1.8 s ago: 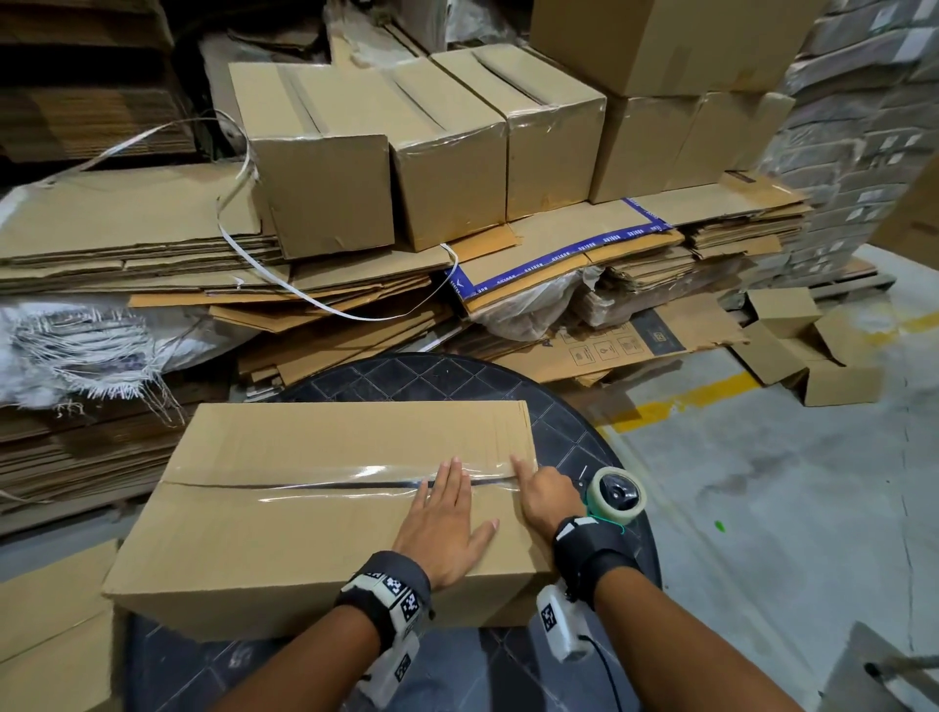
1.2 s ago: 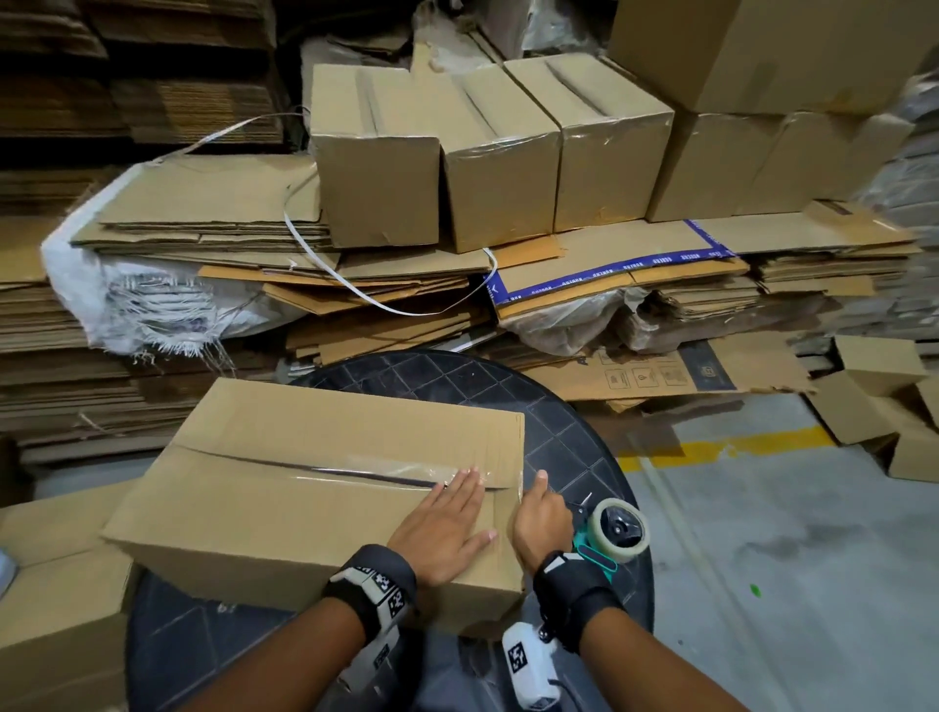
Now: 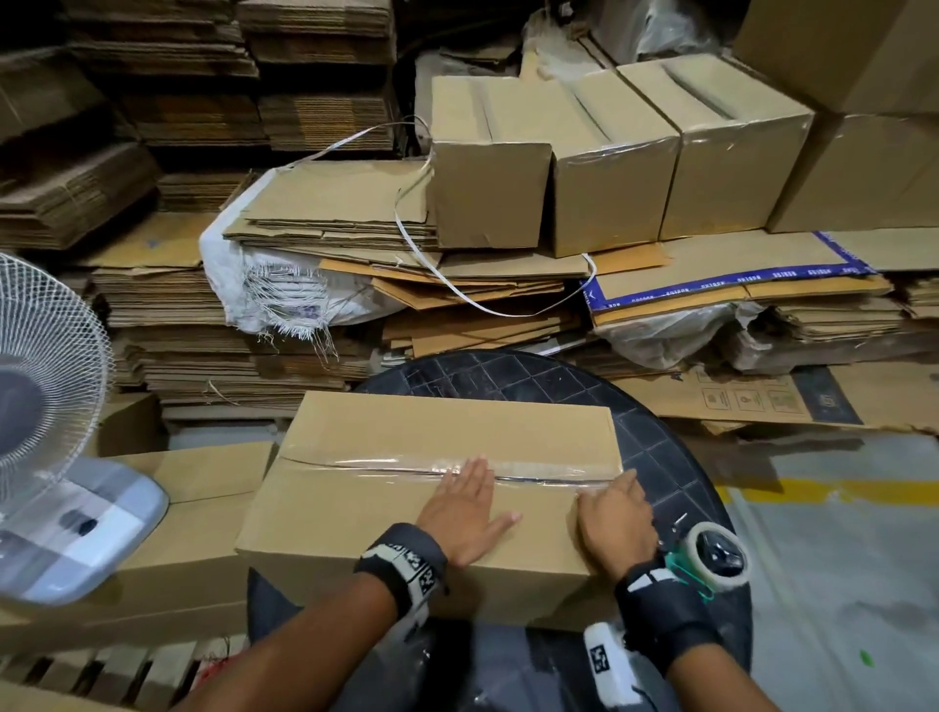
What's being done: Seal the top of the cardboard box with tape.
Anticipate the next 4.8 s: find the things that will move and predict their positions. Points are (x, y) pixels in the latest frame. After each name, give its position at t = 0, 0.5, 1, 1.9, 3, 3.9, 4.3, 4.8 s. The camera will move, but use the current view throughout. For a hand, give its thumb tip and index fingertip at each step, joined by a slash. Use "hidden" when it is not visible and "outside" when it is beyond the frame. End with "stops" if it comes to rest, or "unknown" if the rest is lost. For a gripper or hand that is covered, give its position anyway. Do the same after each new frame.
left hand: (515, 512)/(489, 465) (424, 500)/(405, 453) (333, 487)/(315, 443) (378, 521)/(386, 464) (385, 508)/(389, 459) (326, 490)/(320, 447) (325, 495)/(322, 447) (318, 499)/(335, 483)
right hand: (589, 490)/(628, 476) (530, 489)/(576, 469) (470, 488)/(522, 468) (459, 477)/(513, 457) (607, 460)/(629, 490) (491, 483)/(542, 464) (352, 504)/(397, 464) (336, 524)/(373, 476)

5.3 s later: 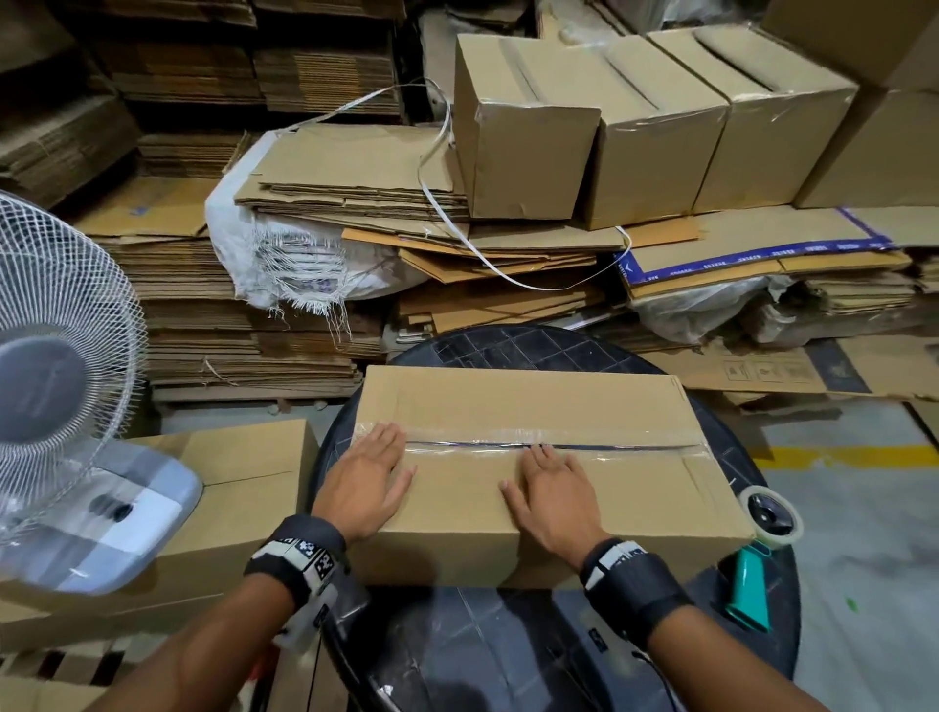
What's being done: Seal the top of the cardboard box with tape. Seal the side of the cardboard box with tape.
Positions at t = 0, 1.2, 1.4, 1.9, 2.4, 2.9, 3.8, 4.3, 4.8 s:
long taped cardboard box: (536, 467) (536, 467) (536, 467) (536, 467) (542, 455) (563, 427) (578, 398) (567, 404) (567, 404)
teal tape dispenser with clear tape roll: (759, 546) (759, 546) (759, 546) (759, 546) (759, 546) (759, 546) (785, 526) (776, 531) (808, 489)
left hand: (413, 465)/(402, 431) (415, 466)/(392, 426) (424, 471)/(414, 430) (400, 445)/(363, 415) (391, 453)/(387, 468) (427, 413)/(408, 393) (666, 533)/(655, 456) (665, 510)/(661, 445) (657, 525)/(662, 455)
right hand: (504, 478)/(520, 450) (657, 432)/(697, 445) (698, 431)/(696, 454) (669, 437)/(686, 432) (567, 510)/(539, 458) (575, 496)/(605, 478) (738, 550)/(740, 555) (726, 558)/(728, 580) (724, 522)/(722, 517)

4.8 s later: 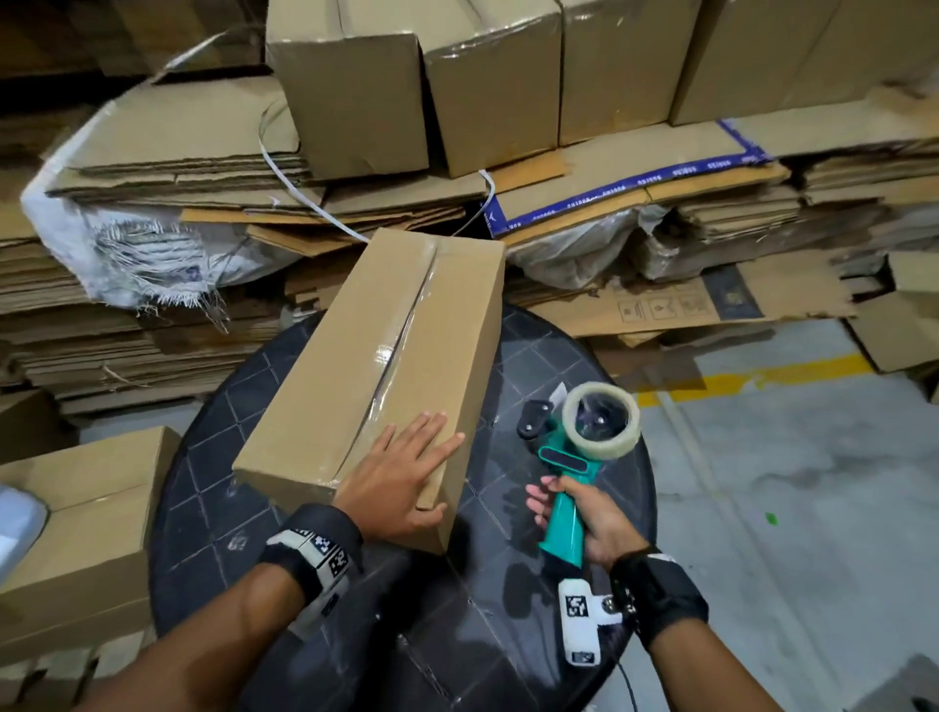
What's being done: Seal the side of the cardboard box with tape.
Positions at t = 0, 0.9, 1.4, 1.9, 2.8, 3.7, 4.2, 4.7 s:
teal tape dispenser with clear tape roll: (581, 455) (264, 441) (206, 437) (187, 441) (187, 454) (231, 444) (212, 451) (222, 453)
left hand: (449, 507)/(461, 431) (299, 432)/(312, 427) (263, 438)/(283, 428) (276, 456)/(287, 440) (208, 462)/(211, 453) (231, 477)/(245, 458) (214, 445)/(247, 469) (244, 478)/(261, 465)
right hand: (545, 487)/(540, 483) (329, 484)/(345, 482) (295, 479)/(306, 475) (283, 489)/(296, 477) (268, 489)/(300, 485) (303, 481)/(318, 469) (292, 475)/(312, 470) (299, 476)/(323, 469)

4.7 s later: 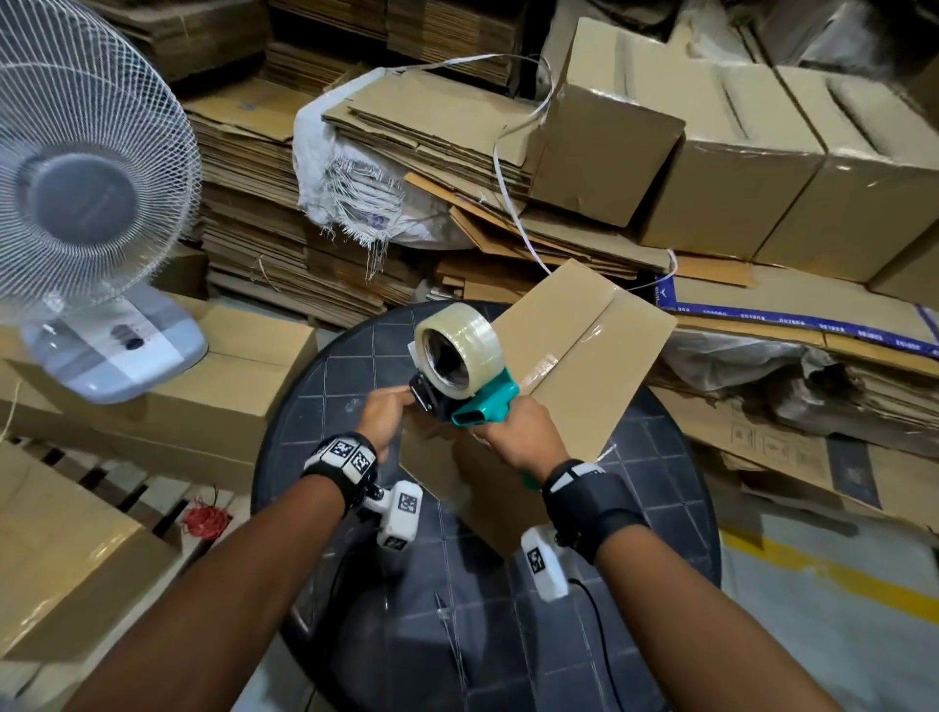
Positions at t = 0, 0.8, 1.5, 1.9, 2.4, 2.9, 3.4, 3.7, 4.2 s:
long taped cardboard box: (536, 396) (546, 392) stops
teal tape dispenser with clear tape roll: (467, 376) (565, 463) (606, 500) (632, 523) (612, 524) (647, 574) (645, 605) (637, 592) (637, 592)
left hand: (411, 403)/(429, 400) (453, 452)/(477, 409) (520, 503)/(538, 458) (544, 507)/(541, 463) (547, 505)/(546, 462) (532, 506)/(543, 459) (551, 507)/(556, 453) (523, 409)/(530, 377) (500, 416)/(511, 385)
right hand: (471, 424)/(488, 429) (585, 524)/(599, 519) (634, 559)/(644, 559) (663, 588)/(677, 588) (638, 580)/(652, 577) (629, 603)/(634, 612) (643, 552)/(641, 572) (614, 464)/(619, 464) (603, 453)/(597, 464)

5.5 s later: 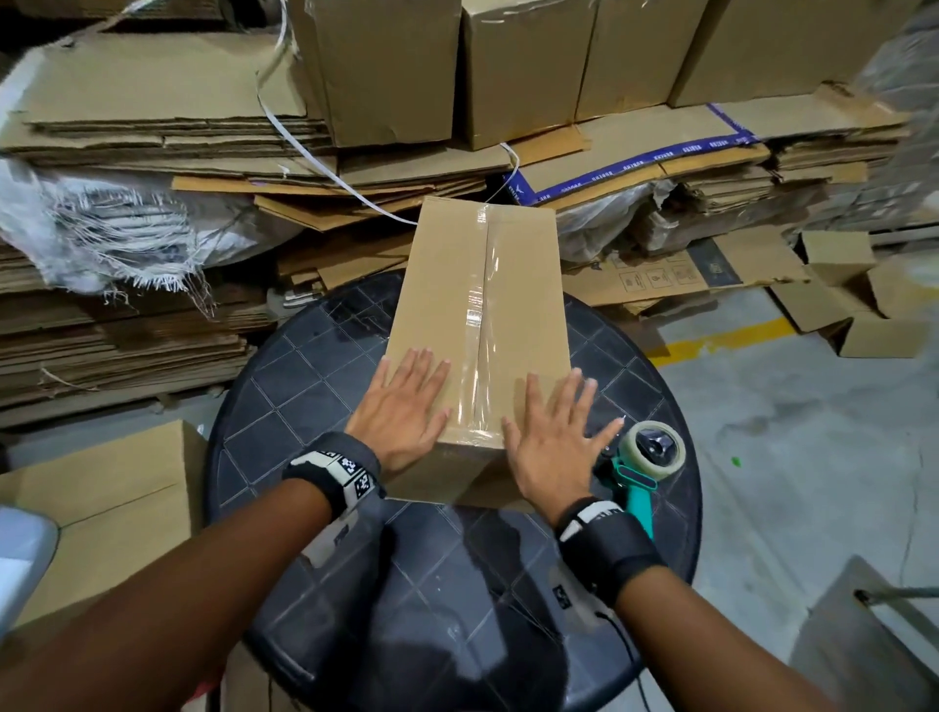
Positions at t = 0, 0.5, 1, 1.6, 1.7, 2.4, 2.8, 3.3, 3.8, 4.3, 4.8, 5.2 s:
left hand: (448, 405)/(445, 356) (449, 407)/(446, 359) (446, 405)/(449, 361) (446, 406)/(449, 364) (445, 406)/(448, 365) (445, 407)/(448, 365) (447, 406)/(448, 366) (444, 407)/(448, 365) (471, 451)/(457, 385) (440, 388)/(403, 346) (422, 413)/(356, 442) (397, 407)/(328, 434)
right hand: (510, 413)/(535, 371) (512, 412)/(530, 376) (588, 404)/(578, 394) (530, 421)/(589, 420) (567, 428)/(582, 421) (608, 394)/(595, 384) (530, 399)/(577, 386) (486, 424)/(544, 382) (479, 444)/(490, 384) (488, 422)/(501, 369) (492, 421)/(491, 374) (506, 412)/(497, 372)

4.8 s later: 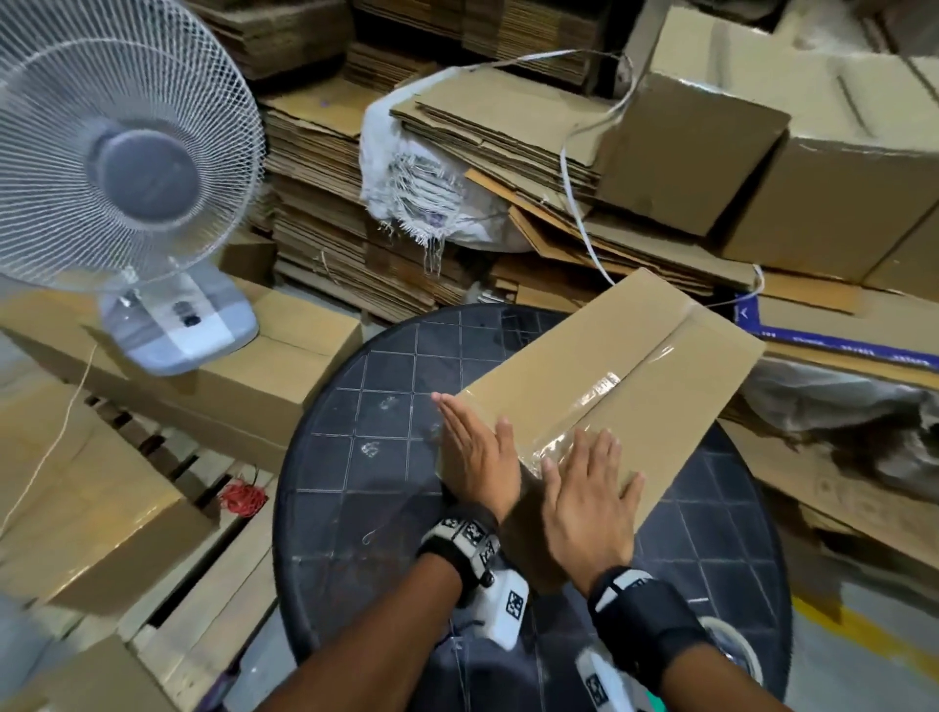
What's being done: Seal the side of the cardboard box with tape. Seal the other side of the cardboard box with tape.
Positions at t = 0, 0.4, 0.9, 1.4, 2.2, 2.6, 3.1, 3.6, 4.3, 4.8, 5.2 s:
long taped cardboard box: (599, 411) (599, 411) (599, 411) (599, 411) (599, 411) (597, 408) (532, 389) (542, 393) (534, 387) (532, 403) (547, 404)
left hand: (502, 411)/(441, 397) (488, 395)/(429, 381) (518, 427)/(448, 387) (474, 380)/(464, 397) (535, 456)/(564, 417) (516, 386)/(522, 358) (469, 477)/(475, 413) (454, 460)/(504, 394) (504, 522)/(538, 447) (432, 375)/(468, 333) (427, 341)/(429, 313)
right hand: (552, 459)/(584, 427) (569, 458)/(590, 428) (560, 461)/(580, 433) (560, 461)/(587, 435) (565, 444)/(663, 447) (568, 475)/(625, 482) (590, 507)/(599, 443) (481, 507)/(519, 438) (546, 512)/(547, 493) (507, 507)/(534, 470) (531, 452)/(555, 423)

